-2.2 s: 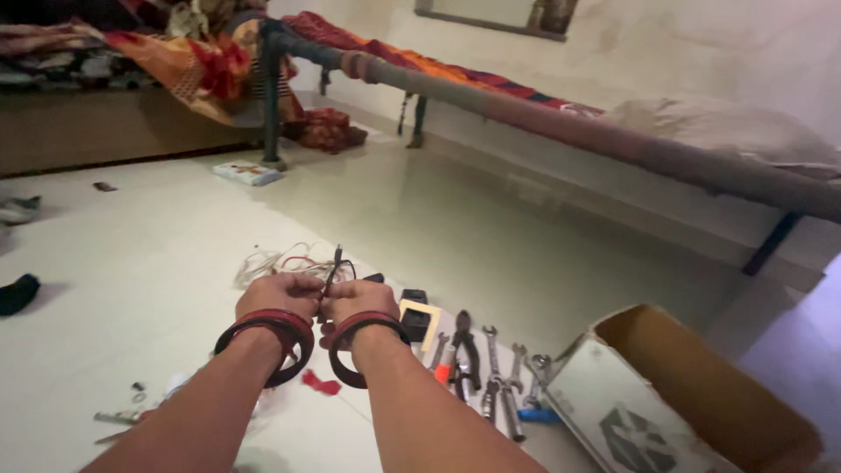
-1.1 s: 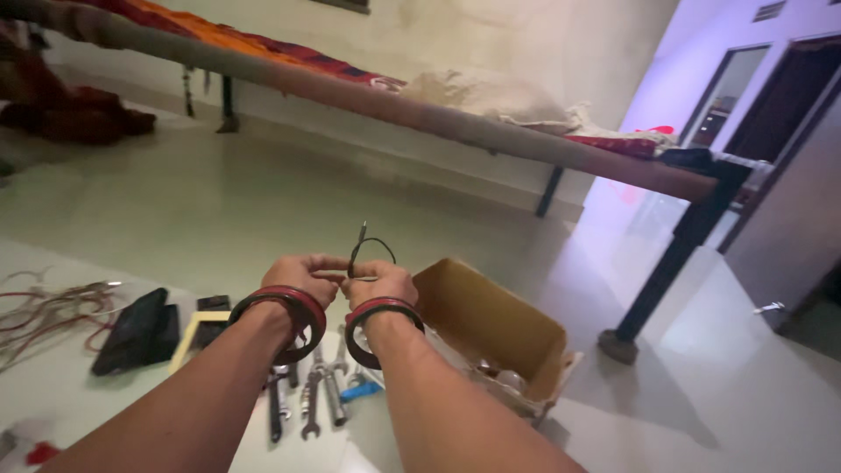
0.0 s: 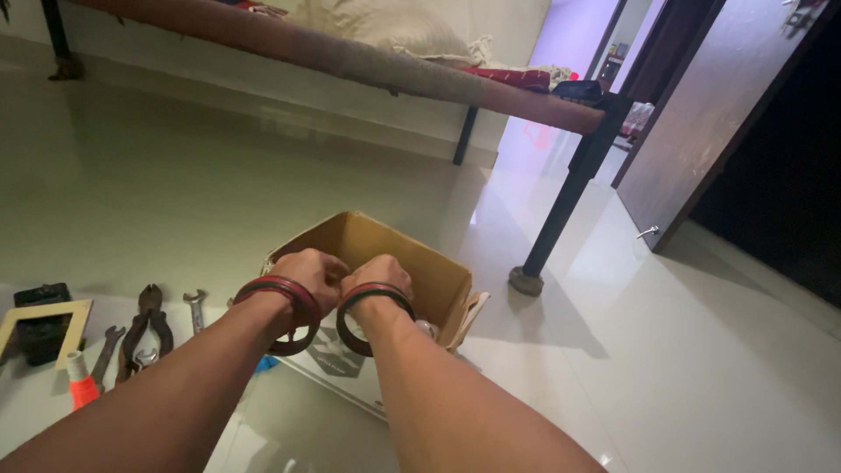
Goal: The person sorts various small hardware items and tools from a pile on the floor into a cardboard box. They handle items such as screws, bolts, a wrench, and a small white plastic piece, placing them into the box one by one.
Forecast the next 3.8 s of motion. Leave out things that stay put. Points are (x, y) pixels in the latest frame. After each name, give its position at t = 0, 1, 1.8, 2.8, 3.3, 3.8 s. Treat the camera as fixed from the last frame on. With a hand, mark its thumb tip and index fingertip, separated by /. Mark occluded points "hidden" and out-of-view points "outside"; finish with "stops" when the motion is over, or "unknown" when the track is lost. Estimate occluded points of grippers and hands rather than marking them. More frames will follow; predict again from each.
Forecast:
left hand: (343, 291)/(345, 275) (238, 283)/(239, 257) outside outside outside outside
right hand: (350, 280)/(361, 277) (236, 260)/(247, 253) outside outside outside outside

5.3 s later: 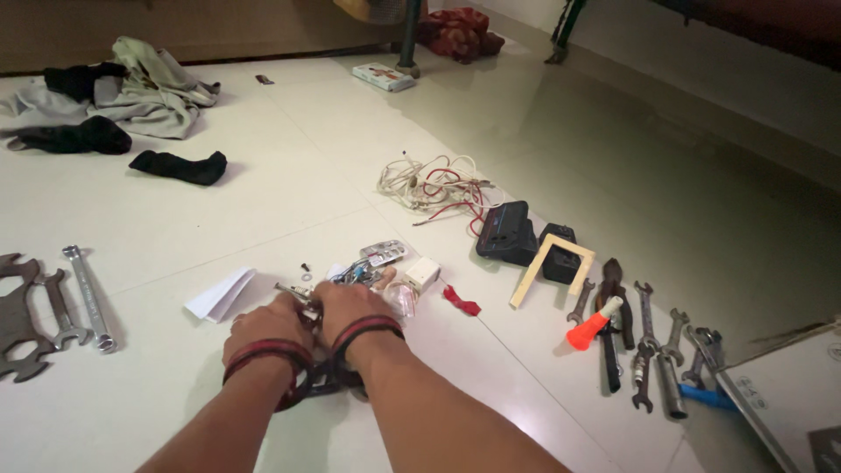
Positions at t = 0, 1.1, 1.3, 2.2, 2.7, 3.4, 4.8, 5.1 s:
bunch of keys: (309, 313) (349, 220) (363, 212) (522, 167) (664, 201) outside hidden hidden
left hand: (306, 321)/(294, 309) (342, 223)/(336, 226) (359, 219)/(353, 216) (525, 179)/(504, 172) (656, 208)/(648, 199) (826, 276)/(818, 256) outside outside
right hand: (323, 319)/(317, 301) (377, 220)/(388, 213) (391, 221)/(403, 206) (534, 197)/(527, 187) (654, 227)/(644, 214) (829, 285)/(820, 276) outside outside

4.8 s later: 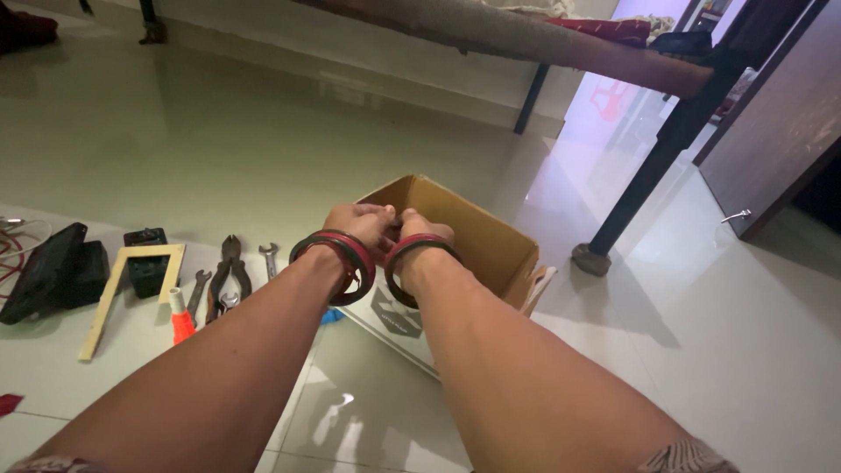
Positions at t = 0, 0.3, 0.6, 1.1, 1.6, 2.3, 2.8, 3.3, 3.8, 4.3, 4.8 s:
left hand: (391, 207)/(393, 215) (391, 207)/(395, 221) (396, 204)/(400, 218) (357, 178)/(360, 191) (248, 165)/(249, 173) outside outside outside outside outside outside
right hand: (410, 209)/(396, 217) (411, 216)/(407, 221) (402, 217)/(397, 217) (355, 180)/(346, 193) (242, 164)/(236, 170) outside outside outside outside outside outside

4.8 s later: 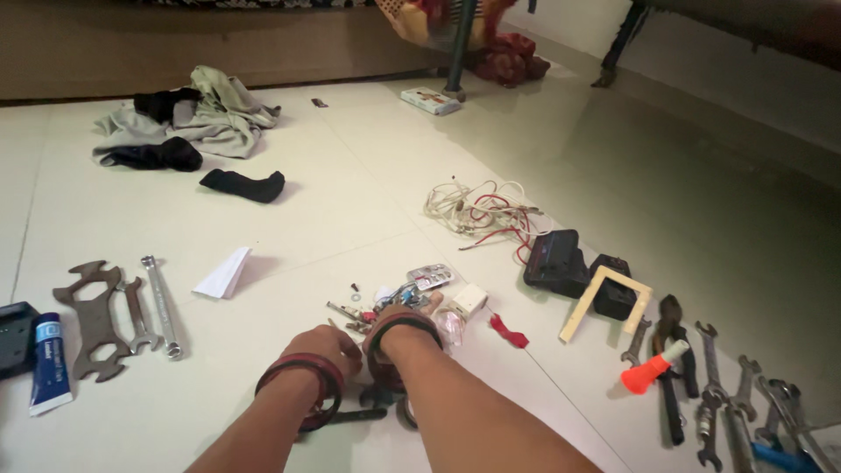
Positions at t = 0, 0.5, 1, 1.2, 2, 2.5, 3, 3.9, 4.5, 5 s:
black razor: (352, 415) hidden hidden hidden (379, 283) (461, 207) (571, 199) outside outside outside
left hand: (354, 368)/(357, 359) (362, 390)/(351, 378) (358, 383)/(359, 372) (356, 389)/(356, 375) (359, 284)/(359, 283) (451, 242)/(447, 230) (544, 233)/(548, 218) outside outside outside
right hand: (379, 350)/(387, 336) (385, 370)/(401, 358) (379, 373)/(392, 355) (374, 370)/(390, 358) (396, 276)/(391, 281) (465, 230)/(466, 222) (570, 234)/(564, 222) outside outside outside

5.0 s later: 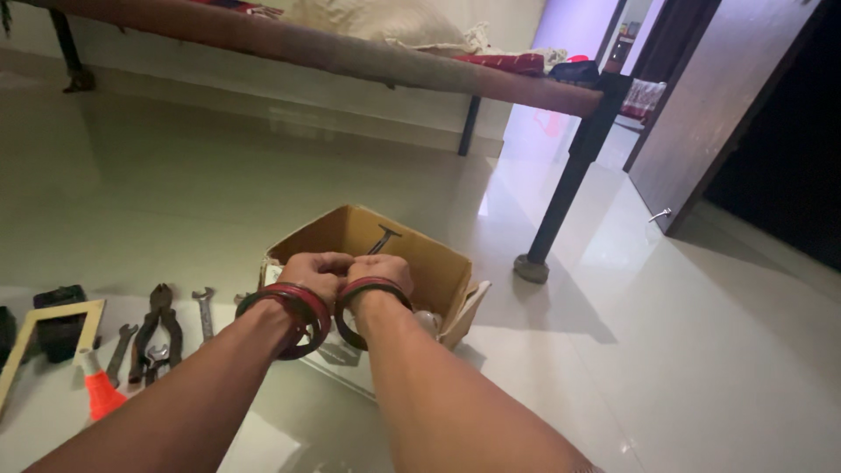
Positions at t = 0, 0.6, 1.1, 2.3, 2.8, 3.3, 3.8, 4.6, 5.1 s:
left hand: (355, 279)/(356, 264) (336, 277)/(337, 252) (135, 284)/(149, 240) outside outside outside outside outside outside
right hand: (362, 266)/(357, 265) (344, 258)/(339, 243) (208, 278)/(200, 248) outside outside outside outside outside outside

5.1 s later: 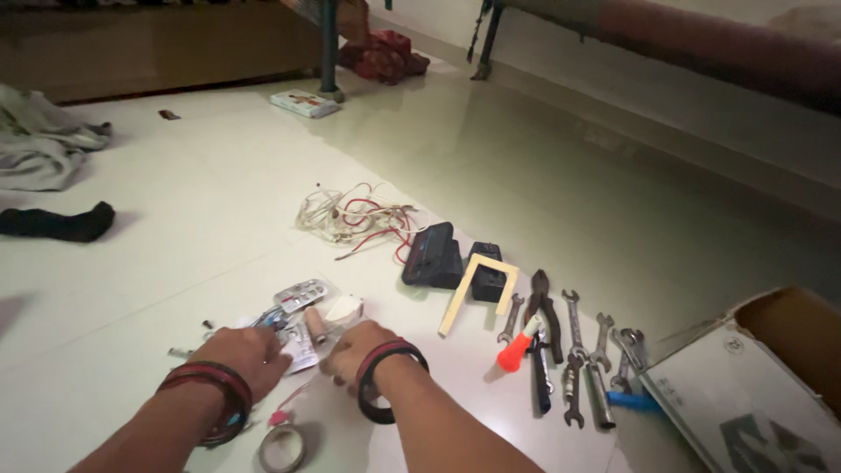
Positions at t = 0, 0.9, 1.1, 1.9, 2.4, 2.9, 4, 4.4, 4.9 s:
white tape roll: (281, 448) (230, 380) (253, 366) (320, 256) (445, 228) (611, 231) outside outside hidden
black tape roll: (321, 356) (280, 363) (282, 360) (338, 254) (450, 226) (608, 234) outside outside hidden
left hand: (290, 358)/(272, 357) (224, 384)/(229, 354) (242, 378)/(249, 347) (313, 261)/(309, 251) (423, 240)/(417, 220) (565, 234)/(559, 214) (833, 339)/(807, 299) outside outside
right hand: (323, 367)/(329, 371) (293, 364)/(285, 359) (293, 346)/(298, 363) (325, 275)/(334, 284) (435, 252)/(450, 251) (608, 255)/(603, 247) outside outside outside

